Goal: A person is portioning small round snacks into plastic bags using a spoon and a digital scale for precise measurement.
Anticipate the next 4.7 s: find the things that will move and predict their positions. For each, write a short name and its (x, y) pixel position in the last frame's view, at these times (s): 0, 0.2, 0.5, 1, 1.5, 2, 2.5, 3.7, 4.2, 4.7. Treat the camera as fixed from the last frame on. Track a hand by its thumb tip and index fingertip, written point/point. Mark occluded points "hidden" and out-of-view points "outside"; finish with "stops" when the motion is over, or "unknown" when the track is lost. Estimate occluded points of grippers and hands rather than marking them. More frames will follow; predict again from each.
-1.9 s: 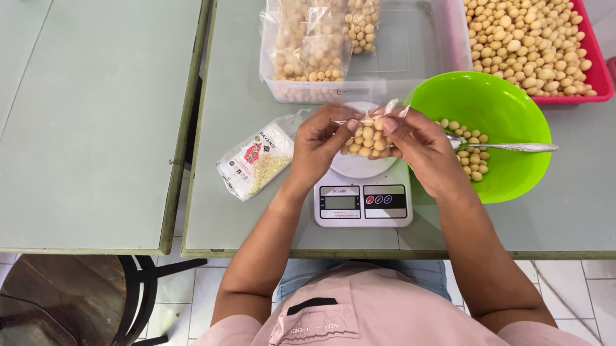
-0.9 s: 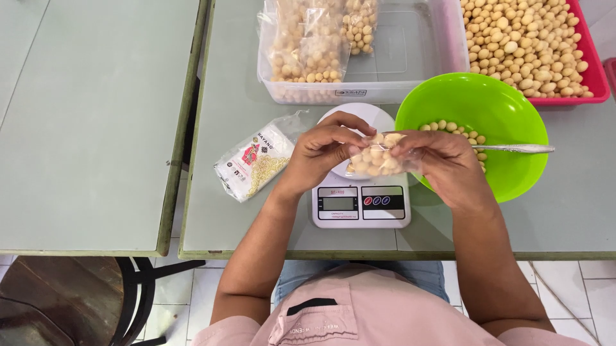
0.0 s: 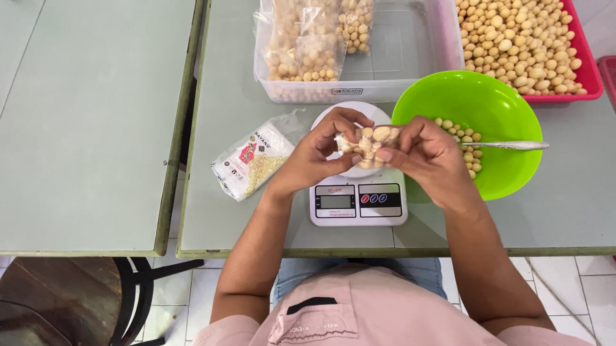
small clear bag filled with round snacks: (371, 145) (372, 144) (377, 139) (382, 145) (381, 151) (381, 127) (364, 143) (350, 33) (357, 36) (357, 36)
left hand: (359, 158)/(354, 143) (359, 160)/(360, 138) (360, 163)/(361, 115) (358, 160)/(369, 128) (356, 161)/(364, 143) (359, 151)/(357, 94) (350, 129)/(356, 120) (303, 105)/(318, 96) (305, 104)/(319, 96) (277, 92)/(279, 81)
right hand: (386, 154)/(409, 154) (388, 150)/(410, 145) (398, 146)/(415, 129) (401, 153)/(405, 119) (399, 154)/(397, 130) (428, 121)/(399, 97) (385, 143)/(377, 117) (351, 32)/(356, 23) (375, 25)/(379, 10) (374, 141)/(353, 124)

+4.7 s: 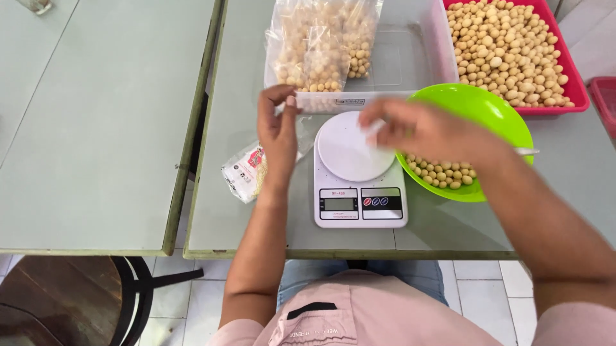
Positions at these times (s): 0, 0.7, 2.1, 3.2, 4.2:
printed white packet of plastic bags: (252, 167) (269, 157) (360, 163) (262, 163) (260, 169)
small clear plastic bag: hidden hidden (403, 145) (424, 113) (485, 114)
left hand: (289, 97)/(290, 88) (295, 172)/(269, 130) (362, 190)/(389, 155) (286, 172)/(276, 131) (361, 168)/(363, 149)
right hand: (377, 141)/(358, 126) (366, 209)/(347, 200) (391, 160)/(386, 149) (444, 99)/(444, 102) (531, 99)/(535, 98)

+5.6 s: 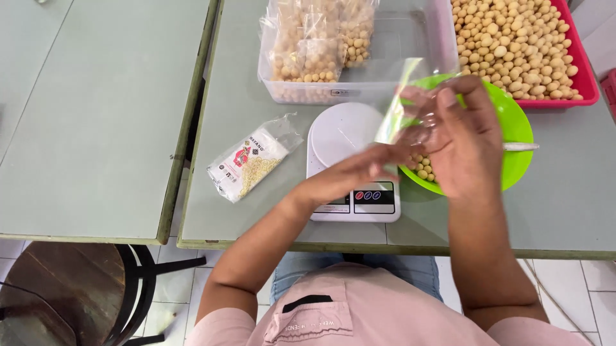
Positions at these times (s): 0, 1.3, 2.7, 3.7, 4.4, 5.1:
small clear plastic bag: (412, 108) (355, 149) (364, 112) (351, 126) (360, 145) (356, 135)
metal spoon: (506, 146) (506, 146) (506, 146) (506, 146) (506, 146) (469, 141)
left hand: (377, 169)/(412, 161) (366, 144)/(355, 144) (352, 124)/(357, 127) (328, 102)/(339, 105) (370, 146)/(369, 122) (365, 135)/(355, 118)
right hand: (445, 98)/(444, 90) (355, 142)/(358, 134) (400, 113)/(388, 98) (384, 132)/(366, 119) (350, 166)/(332, 147) (473, 135)/(471, 132)

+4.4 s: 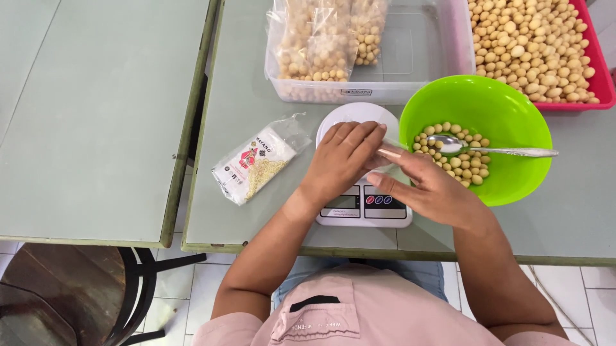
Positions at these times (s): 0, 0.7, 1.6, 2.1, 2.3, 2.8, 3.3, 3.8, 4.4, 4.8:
small clear plastic bag: (377, 154) (371, 141) (364, 138) stops
metal spoon: (494, 150) (485, 149) (488, 126) (519, 136) (533, 113) (490, 164) (512, 107) (482, 152) (493, 148) (487, 145)
left hand: (385, 153)/(386, 128) (380, 141)/(370, 124) (373, 137)/(357, 116) (375, 139)/(361, 119) stops
right hand: (369, 178)/(350, 157) (489, 141)/(486, 138) (496, 129)/(488, 127) (542, 133)/(529, 133) (570, 122)/(538, 114) (493, 160)/(483, 170) (542, 114)/(514, 110) (477, 153)/(466, 157) (497, 145)/(483, 148) (497, 142)/(482, 146)

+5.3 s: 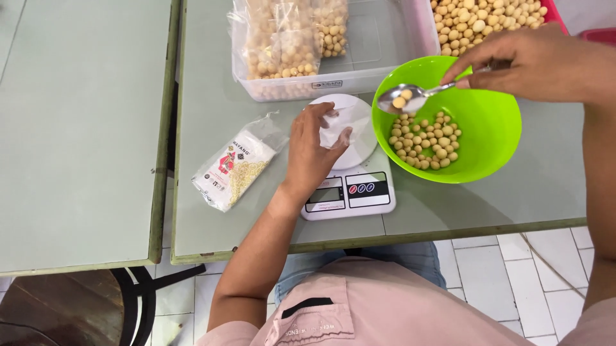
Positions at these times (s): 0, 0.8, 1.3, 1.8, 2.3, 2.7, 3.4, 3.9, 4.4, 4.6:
metal spoon: (442, 87) (462, 79) (458, 117) (458, 120) (457, 111) (447, 83) (447, 49) (452, 107) (460, 136) (456, 134)
right hand: (466, 81)/(447, 80) (484, 61)/(465, 77) (460, 117)/(449, 120) (462, 117)/(449, 122) (467, 106)/(456, 113) (467, 80)/(448, 81) (475, 40)/(452, 41) (455, 103)/(448, 107) (467, 132)/(444, 143) (467, 129)/(445, 135)

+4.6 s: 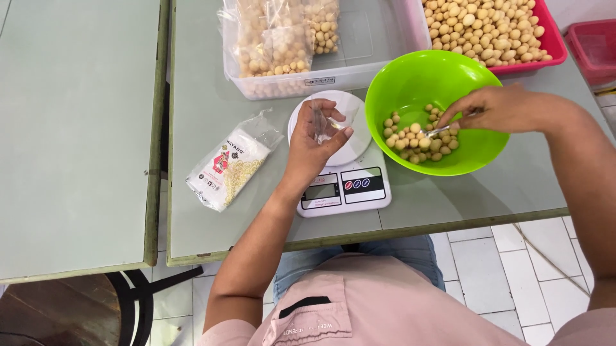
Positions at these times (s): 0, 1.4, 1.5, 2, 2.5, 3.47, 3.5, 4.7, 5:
metal spoon: (448, 127) (439, 85) (433, 78) (391, 65) (462, 97) (441, 115) (441, 115) (434, 76) (393, 71)
left hand: (349, 130)/(333, 109) (352, 132)/(336, 111) (355, 135)/(339, 111) (354, 137)/(340, 113) (354, 135)/(340, 112) (347, 129)/(332, 105) (347, 129)/(333, 105) (355, 137)/(342, 111) (357, 138)/(341, 119)
right hand: (459, 122)/(437, 129) (453, 84)/(438, 82) (447, 75)/(429, 71) (417, 68)/(394, 59) (475, 92)/(464, 95) (449, 110)/(441, 117) (448, 110)/(441, 117) (455, 73)/(439, 69) (411, 66)/(393, 68)

